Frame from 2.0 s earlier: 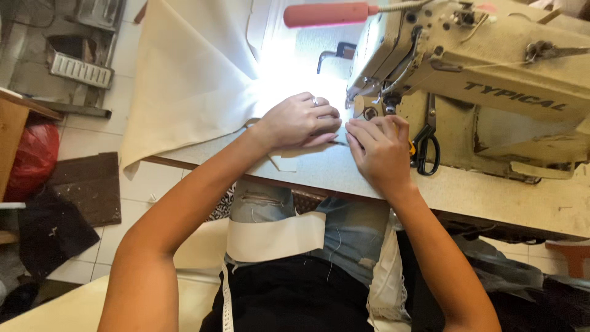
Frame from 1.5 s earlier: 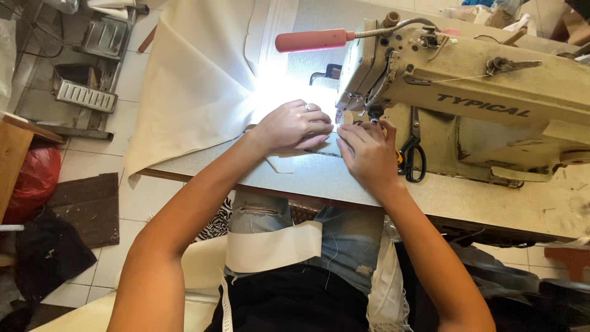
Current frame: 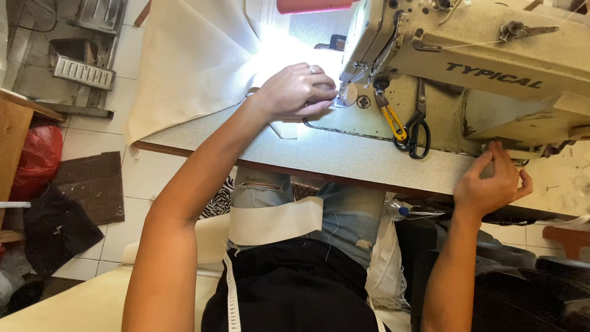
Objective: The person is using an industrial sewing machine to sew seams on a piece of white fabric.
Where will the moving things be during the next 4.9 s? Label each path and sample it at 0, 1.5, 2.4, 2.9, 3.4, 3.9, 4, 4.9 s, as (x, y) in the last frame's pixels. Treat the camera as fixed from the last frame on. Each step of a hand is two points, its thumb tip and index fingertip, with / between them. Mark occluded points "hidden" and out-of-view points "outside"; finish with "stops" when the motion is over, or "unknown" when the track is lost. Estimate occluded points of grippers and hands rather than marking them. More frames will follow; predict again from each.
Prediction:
left hand: (332, 107)/(337, 95) (329, 107)/(334, 101) (329, 103)/(335, 96) (333, 77)/(335, 75) (329, 83)/(336, 79) (318, 92)/(326, 70) (321, 96)/(327, 75) (297, 60)/(286, 63)
right hand: (491, 152)/(489, 143) (492, 155)/(503, 142) (488, 151)/(489, 144) unknown

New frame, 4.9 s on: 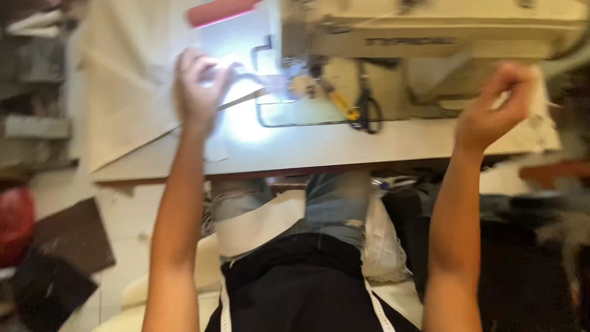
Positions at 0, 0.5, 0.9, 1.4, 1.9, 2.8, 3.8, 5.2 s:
white fabric piece: (147, 88) (141, 98) (142, 99) stops
yellow thread snips: (340, 101) (300, 98) (283, 114) (278, 113) (277, 103) (276, 102) (276, 99) (283, 101)
right hand: (499, 79)/(491, 79) (313, 105)/(313, 99) (296, 115)/(285, 106) (281, 98)/(268, 111) (279, 105)/(282, 104) (279, 104)/(280, 102) (269, 104)/(284, 101) (278, 108)/(287, 96)

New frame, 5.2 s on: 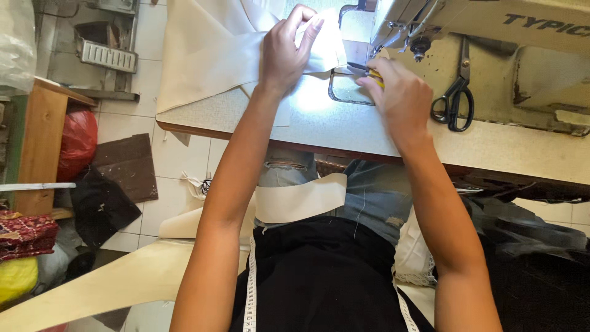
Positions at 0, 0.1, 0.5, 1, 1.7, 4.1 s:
yellow thread snips: (372, 74) (368, 72) (396, 97) (370, 80) (380, 85) hidden
right hand: (358, 80)/(370, 68) (351, 78)/(361, 67) (384, 96)/(392, 93) (355, 85)/(365, 74) (360, 88)/(374, 78) (433, 79)/(432, 79)

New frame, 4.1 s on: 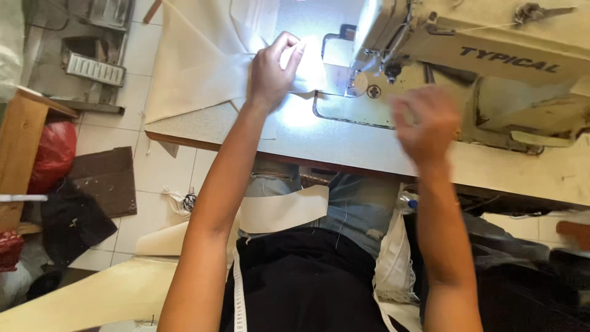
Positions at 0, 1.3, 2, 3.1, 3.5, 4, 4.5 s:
yellow thread snips: hidden (436, 116) (436, 116) (329, 94) (327, 90) (390, 125) (414, 135)
left hand: (303, 42)/(297, 53) (317, 62)/(312, 67) (339, 91)/(335, 71) (318, 65)/(321, 66) (318, 64)/(318, 67) (304, 47)/(308, 58) (310, 57)/(303, 20)
right hand: (412, 98)/(411, 98) (313, 84)/(327, 76) (345, 74)/(347, 79) (323, 92)/(335, 91) (323, 84)/(336, 84) (392, 126)/(397, 119) (323, 96)/(320, 97)

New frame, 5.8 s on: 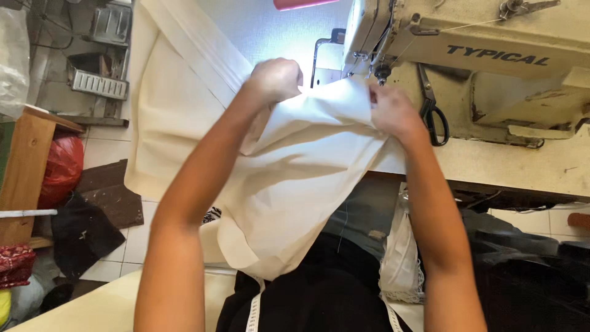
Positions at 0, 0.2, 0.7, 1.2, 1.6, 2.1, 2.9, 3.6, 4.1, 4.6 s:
white fabric piece: (258, 148) (256, 149) (247, 143) (245, 149) (239, 147) (244, 149) (245, 148) stops
left hand: (306, 96)/(297, 91) (319, 91)/(324, 75) (321, 118)/(331, 106) (330, 119)/(333, 105) (319, 113)/(330, 101) (352, 132)/(338, 93) (360, 121)/(340, 82) stops
right hand: (362, 108)/(363, 99) (366, 100)/(369, 80) (347, 115)/(353, 94) (326, 149)/(343, 151) (330, 122)/(353, 98) (332, 124)/(352, 92) (337, 116)/(355, 81) stops

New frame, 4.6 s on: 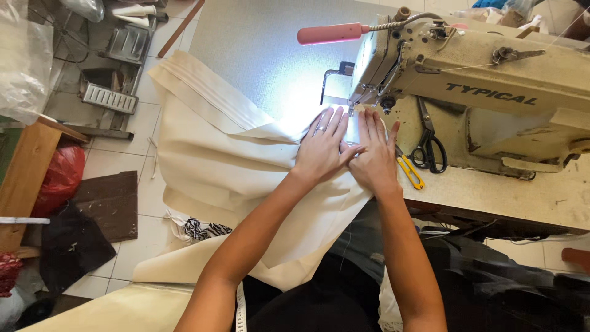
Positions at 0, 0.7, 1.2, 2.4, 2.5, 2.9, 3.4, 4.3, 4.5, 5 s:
left hand: (362, 148)/(347, 115) (365, 155)/(348, 122) (366, 154)/(349, 122) (366, 157)/(350, 124) (366, 156)/(350, 123) (361, 153)/(351, 120) (344, 163)/(348, 136) (344, 149)/(345, 129) (348, 149)/(348, 127) (344, 154)/(348, 134)
right hand: (342, 146)/(361, 114) (460, 152)/(474, 141) (500, 169)/(521, 160) (494, 159)/(511, 160) (493, 160)/(518, 158) (387, 149)/(387, 138) (339, 156)/(351, 154) (360, 157)/(349, 130) (362, 150)/(352, 129) (355, 136)/(366, 111)

